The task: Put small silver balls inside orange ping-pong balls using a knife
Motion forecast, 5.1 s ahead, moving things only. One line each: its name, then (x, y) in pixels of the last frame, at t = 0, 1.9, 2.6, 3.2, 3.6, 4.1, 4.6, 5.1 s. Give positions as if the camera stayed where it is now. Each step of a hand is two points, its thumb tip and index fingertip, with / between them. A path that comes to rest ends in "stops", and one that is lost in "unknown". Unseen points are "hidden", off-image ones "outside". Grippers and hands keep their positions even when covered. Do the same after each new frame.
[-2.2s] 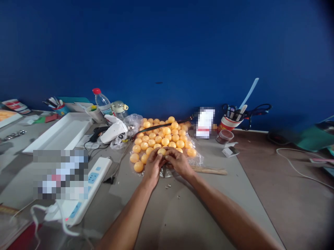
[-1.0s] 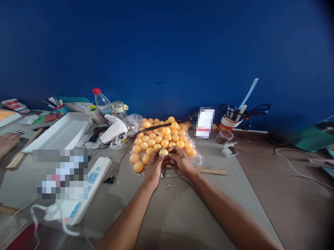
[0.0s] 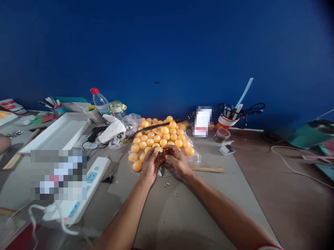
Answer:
orange ping-pong ball: (159, 150) hidden (158, 156) (159, 156) (160, 157) stops
wooden-handled hammer: (192, 168) (196, 168) (185, 169) (185, 172) (187, 173) (187, 175) (189, 172) (189, 176)
right hand: (165, 156)/(165, 149) (169, 160)/(170, 161) (168, 155)/(162, 152) (166, 161)/(162, 162) (167, 160)/(163, 160) (167, 160)/(162, 158) (169, 159)/(164, 158) (169, 160)/(165, 160)

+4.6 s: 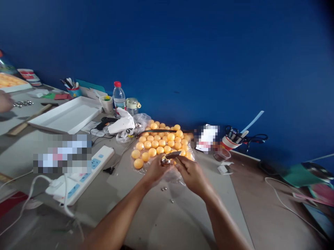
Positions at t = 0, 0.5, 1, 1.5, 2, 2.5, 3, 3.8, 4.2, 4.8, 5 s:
wooden-handled hammer: (194, 179) (194, 183) (195, 179) (195, 183) (196, 179) (196, 183) (199, 178) (199, 183) (201, 182) stops
right hand: (175, 163)/(170, 161) (175, 163)/(170, 163) (176, 163)/(170, 162) (176, 163)/(171, 163) (175, 163)/(170, 163) (175, 165)/(170, 165) (177, 162)/(170, 160) (177, 163)/(172, 165) stops

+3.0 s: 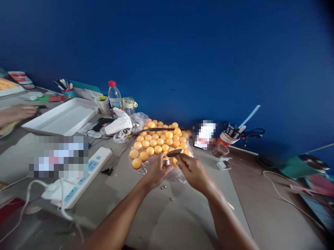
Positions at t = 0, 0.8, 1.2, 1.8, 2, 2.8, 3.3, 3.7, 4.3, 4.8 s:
right hand: (175, 161)/(169, 159) (175, 162)/(170, 164) (175, 164)/(171, 166) (175, 163)/(173, 165) (175, 163)/(172, 164) (174, 163)/(173, 166) (174, 163)/(172, 165) stops

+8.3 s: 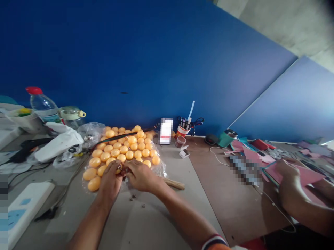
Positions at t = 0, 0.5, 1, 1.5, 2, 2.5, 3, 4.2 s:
right hand: (129, 172)/(125, 169) (135, 175)/(133, 173) (130, 196)/(133, 193) (138, 195)/(135, 197) (135, 197)/(132, 198) (137, 195)/(134, 197) (136, 190)/(133, 194) (133, 162)/(134, 158)

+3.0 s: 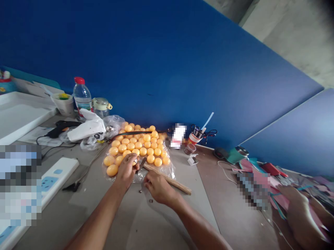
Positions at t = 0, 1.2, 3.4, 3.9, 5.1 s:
orange ping-pong ball: (134, 162) (135, 160) (141, 157) (140, 154) (142, 157)
small silver ball: (135, 161) (137, 159) (142, 157) hidden hidden
left hand: (138, 154)/(136, 157) (140, 153)/(136, 156) (140, 154)/(139, 149) (140, 155)/(139, 151) (144, 159)/(141, 153)
right hand: (147, 183)/(144, 186) (149, 157)/(148, 153) (148, 158)/(149, 158) stops

